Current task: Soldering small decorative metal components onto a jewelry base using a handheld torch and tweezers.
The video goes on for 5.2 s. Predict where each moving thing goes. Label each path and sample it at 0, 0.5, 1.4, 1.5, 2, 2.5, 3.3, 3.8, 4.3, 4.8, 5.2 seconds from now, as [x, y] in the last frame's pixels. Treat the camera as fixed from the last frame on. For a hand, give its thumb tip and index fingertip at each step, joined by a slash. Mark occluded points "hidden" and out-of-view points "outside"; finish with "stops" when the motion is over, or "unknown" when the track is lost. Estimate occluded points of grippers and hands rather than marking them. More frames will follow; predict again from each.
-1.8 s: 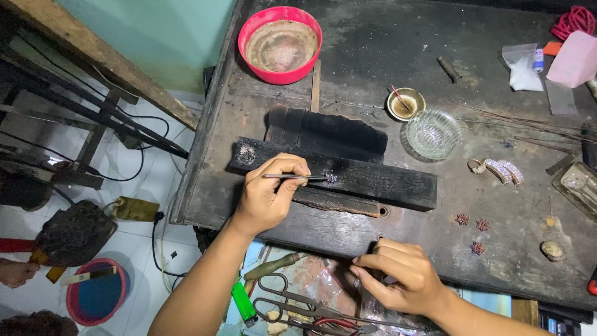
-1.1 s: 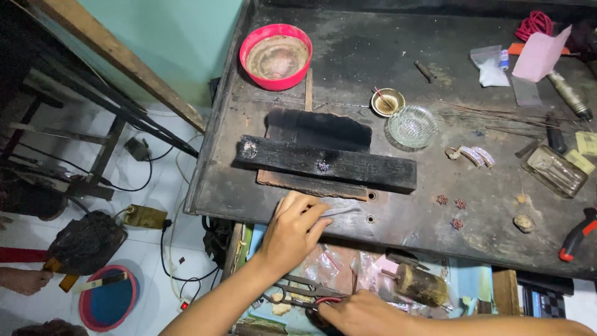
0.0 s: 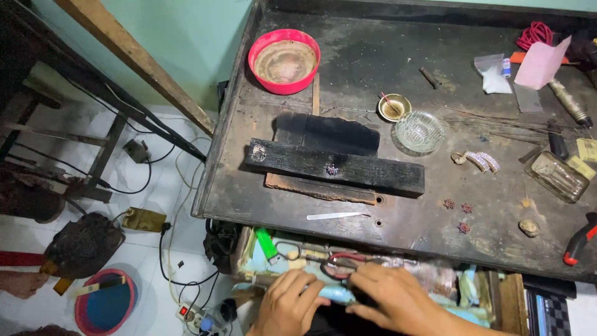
metal tweezers: [337, 216] [337, 216] [337, 216] [337, 216] [337, 216] [337, 216] [337, 216] [337, 216] [337, 216] [362, 252] [383, 199]
gas soldering torch: hidden hidden [186, 257] [179, 268] [335, 226] [368, 250] [341, 257] [317, 247] [303, 246] stops
green lighter: [267, 245] [267, 245] [267, 245] [267, 245] [288, 249] [303, 252] [292, 246] [278, 240] stops
left hand: [330, 296]/[323, 287] [198, 138]/[200, 132] [234, 304]/[238, 295] [246, 307]/[248, 296] [259, 254]/[271, 251] [305, 235]/[311, 228] [282, 247]/[295, 261] [313, 288]/[312, 274] [296, 276]/[296, 263] [296, 270]/[295, 258] [297, 271]/[295, 259]
right hand: [347, 310]/[355, 289] [347, 301]/[356, 276] outside/[260, 324] [272, 328]/[271, 312] [330, 291]/[318, 275] [356, 314]/[375, 271] [328, 316]/[348, 268] [310, 309]/[322, 263] [326, 249]/[328, 211] [355, 249]/[360, 249] [381, 209]/[382, 205]

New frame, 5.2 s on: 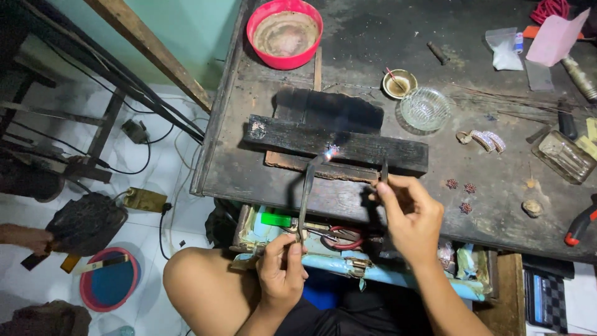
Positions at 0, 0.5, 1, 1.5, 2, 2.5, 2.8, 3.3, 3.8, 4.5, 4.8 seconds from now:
metal tweezers: [384, 177] [370, 171] [368, 169] [362, 172] stops
right hand: [382, 187]/[384, 183] [371, 173]/[375, 174] [372, 174]/[373, 170] [363, 178]/[368, 173] stops

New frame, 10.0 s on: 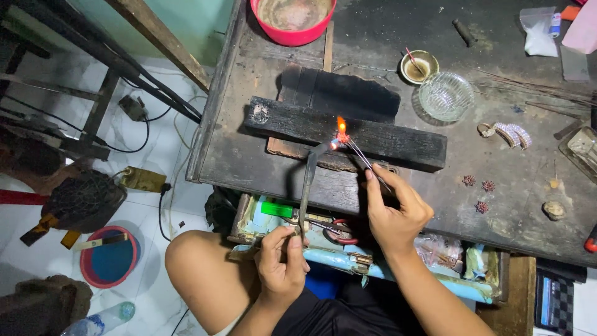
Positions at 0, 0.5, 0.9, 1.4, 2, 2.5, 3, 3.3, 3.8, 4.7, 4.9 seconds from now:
metal tweezers: [368, 165] [369, 165] [369, 164] [371, 162] [371, 162] [376, 166] [370, 171] [367, 169] [368, 169] [309, 266] [314, 250]
gas soldering torch: [303, 210] [303, 210] [303, 209] [304, 206] [304, 206] [306, 207] [161, 212] [59, 89] hidden hidden hidden
left hand: [295, 241]/[293, 230] [295, 241]/[293, 230] [295, 241]/[292, 230] [296, 239]/[294, 228] [295, 239]/[294, 228] [299, 238]/[296, 226] [153, 211]/[145, 194] [75, 103]/[33, 66] [199, 94]/[189, 88] [312, 268]/[320, 277] [309, 249]/[319, 245]
right hand: [373, 172]/[377, 168] [373, 173]/[378, 168] [373, 173]/[378, 168] [375, 171]/[380, 166] [376, 170]/[381, 166] [380, 172]/[383, 172] [375, 179]/[376, 177] [374, 178]/[375, 176] [373, 176]/[374, 177] [316, 283]/[321, 284] [344, 284]/[347, 266]

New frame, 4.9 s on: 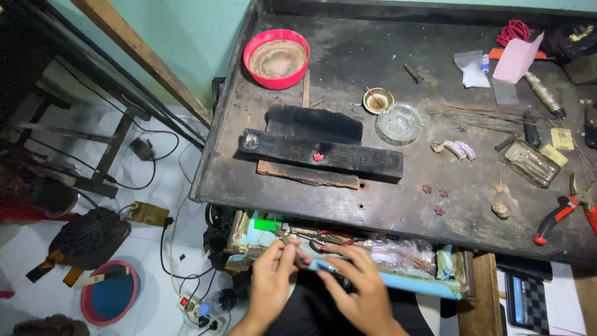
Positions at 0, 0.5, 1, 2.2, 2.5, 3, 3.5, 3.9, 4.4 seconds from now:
metal tweezers: [297, 250] [283, 161] [291, 147] [293, 147] [293, 148] [292, 148] [290, 140] [292, 145] [293, 145]
light blue tool drawer: [347, 254] [352, 261] [350, 276] [350, 266] stops
left hand: [292, 248]/[302, 247] [262, 165]/[269, 162] [283, 147]/[293, 145] [287, 147]/[295, 145] [287, 148]/[294, 147] [287, 149]/[294, 148] [281, 141]/[289, 141] [285, 145]/[292, 145] [284, 146]/[292, 145]
right hand: [320, 273]/[322, 258] [345, 293]/[348, 274] [357, 321]/[349, 306] [358, 282]/[359, 285] [357, 284]/[360, 289] [359, 285]/[360, 287] [360, 280]/[363, 283] stops

